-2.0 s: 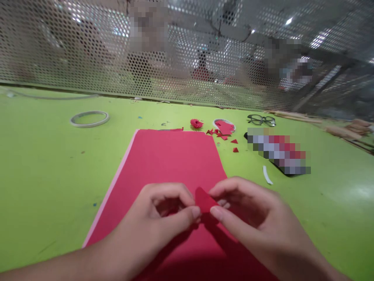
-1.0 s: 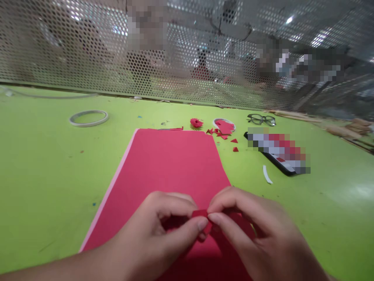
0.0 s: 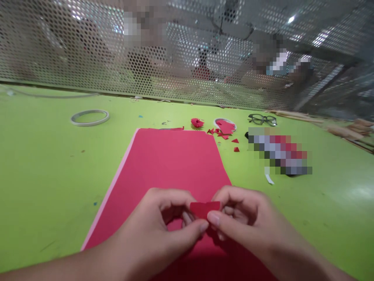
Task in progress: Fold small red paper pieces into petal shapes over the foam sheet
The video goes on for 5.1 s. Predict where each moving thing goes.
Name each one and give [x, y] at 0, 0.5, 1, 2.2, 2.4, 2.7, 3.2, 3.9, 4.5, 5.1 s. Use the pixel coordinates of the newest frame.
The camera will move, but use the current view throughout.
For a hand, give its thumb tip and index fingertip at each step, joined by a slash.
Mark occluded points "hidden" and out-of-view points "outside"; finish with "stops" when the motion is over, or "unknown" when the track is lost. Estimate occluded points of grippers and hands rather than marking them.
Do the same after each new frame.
left hand: [210, 223]/[203, 235] [208, 219]/[205, 238] [205, 223]/[193, 240] [209, 224]/[199, 234] [211, 225]/[199, 232] [206, 221]/[194, 235] [210, 227]/[197, 235] [205, 218]/[205, 233] [220, 226]/[211, 234] [212, 225]/[208, 246]
right hand: [200, 223]/[214, 223] [200, 223]/[207, 223] [200, 224]/[213, 227] [209, 210]/[213, 212] [209, 207]/[212, 209] [207, 209]/[210, 212] [204, 209]/[205, 215] [211, 209]/[212, 222] [207, 217]/[209, 223] [210, 216]/[215, 231]

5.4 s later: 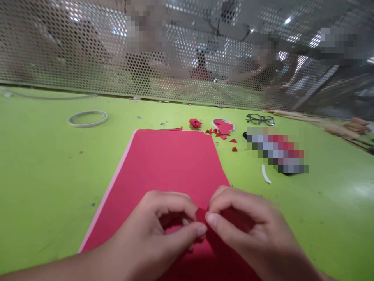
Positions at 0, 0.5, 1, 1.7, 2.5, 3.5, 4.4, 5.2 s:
folded red paper petal: [201, 215] [200, 220] [200, 223] [207, 209] [209, 207] [207, 226] [202, 207] [198, 207]
left hand: [207, 228]/[201, 245] [207, 226]/[199, 242] [203, 234]/[191, 244] [207, 224]/[202, 230] [213, 244]/[207, 245] [203, 243]/[178, 258] [215, 225]/[197, 223] [204, 223]/[194, 235]
right hand: [208, 213]/[212, 231] [205, 213]/[210, 234] [208, 214]/[212, 229] [203, 210]/[212, 217] [201, 217]/[212, 215] [205, 206]/[209, 226] [212, 207]/[208, 228] [208, 220]/[205, 227]

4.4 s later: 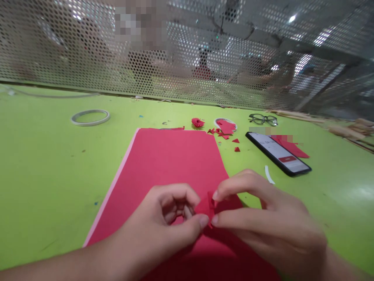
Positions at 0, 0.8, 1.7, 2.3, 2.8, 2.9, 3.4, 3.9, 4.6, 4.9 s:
folded red paper petal: [206, 208] [201, 207] [201, 210] [207, 218] [205, 221] [205, 222] [203, 218] [209, 218] stops
left hand: [219, 226]/[201, 223] [207, 224]/[198, 235] [208, 228]/[196, 236] [209, 216]/[199, 243] [200, 219]/[182, 245] [199, 220]/[179, 240] [201, 216]/[182, 240] [202, 217]/[197, 249] [205, 220]/[215, 236] [209, 222]/[218, 250]
right hand: [216, 208]/[212, 229] [212, 221]/[209, 228] [210, 227]/[218, 218] [209, 232]/[207, 210] [217, 211]/[212, 231] [219, 214]/[209, 237] [221, 227]/[203, 249] [221, 213]/[217, 236] [214, 208]/[214, 228] [216, 215]/[217, 235]

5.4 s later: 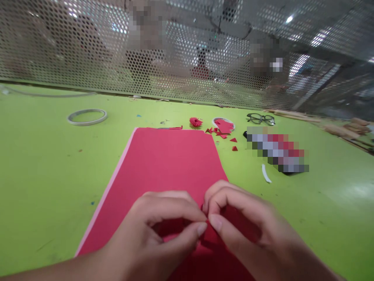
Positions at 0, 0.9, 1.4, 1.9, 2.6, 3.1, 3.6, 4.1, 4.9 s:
folded red paper petal: [207, 219] [199, 216] [204, 211] [202, 212] [207, 208] [212, 216] [213, 220] [212, 223] [210, 219]
left hand: [205, 222]/[212, 249] [199, 221]/[198, 229] [204, 213]/[200, 219] [208, 219]/[205, 229] [203, 199]/[201, 220] [210, 222]/[215, 227] [225, 241]/[220, 243] [226, 249]/[223, 253] [216, 236]/[208, 237]
right hand: [210, 214]/[214, 233] [211, 220]/[194, 226] [214, 215]/[207, 213] [214, 213]/[199, 225] [221, 201]/[208, 192] [214, 217]/[211, 225] [217, 215]/[210, 234] [215, 220]/[214, 237] [213, 223]/[212, 230]

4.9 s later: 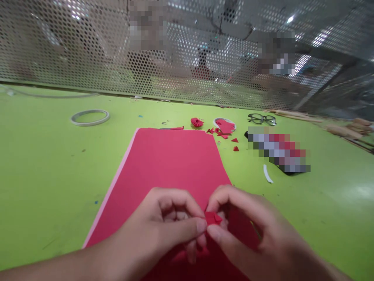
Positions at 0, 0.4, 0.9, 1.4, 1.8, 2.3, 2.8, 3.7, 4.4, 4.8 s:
folded red paper petal: [212, 219] [208, 225] [205, 222] [206, 222] [208, 220] [209, 222] [207, 224] [204, 219] [204, 212] [205, 224]
left hand: [218, 235]/[210, 236] [208, 235]/[201, 242] [215, 227]/[204, 227] [227, 221]/[204, 226] [206, 219]/[197, 231] [219, 225]/[199, 229] [224, 222]/[205, 225] [210, 207]/[205, 224] [208, 217]/[214, 222] [211, 230]/[217, 247]
right hand: [215, 222]/[214, 229] [217, 213]/[215, 232] [217, 222]/[204, 238] [226, 230]/[212, 254] [207, 219]/[210, 231] [214, 221]/[223, 238] [211, 216]/[207, 234] [214, 209]/[207, 231] [208, 212]/[203, 211] [211, 222]/[222, 229]

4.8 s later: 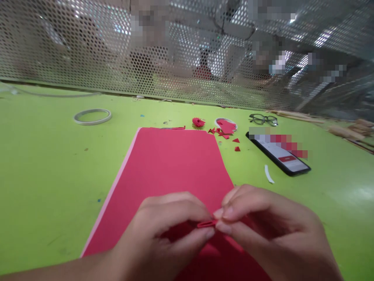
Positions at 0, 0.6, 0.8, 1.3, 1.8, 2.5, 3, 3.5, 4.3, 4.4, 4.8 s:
folded red paper petal: [207, 223] [207, 225] [207, 225] [207, 225] [207, 219] hidden [223, 137] [219, 137] stops
small red paper rectangle: [227, 126] [227, 126] [227, 126] [227, 126] [227, 126] [227, 126] [227, 126] [219, 147] [203, 185] [209, 189] [200, 197]
left hand: [213, 229]/[219, 245] [212, 227]/[219, 248] [212, 230]/[217, 249] [205, 223]/[204, 265] [207, 223]/[198, 250] [204, 208]/[199, 244] [203, 219]/[189, 247] [201, 220]/[188, 244] [200, 188]/[203, 181] [198, 189]/[208, 193] [201, 200]/[206, 213]
right hand: [213, 220]/[224, 227] [210, 227]/[226, 216] [209, 227]/[221, 223] [211, 248]/[209, 223] [209, 225]/[214, 242] [235, 152]/[239, 159] [227, 136]/[228, 135] unknown

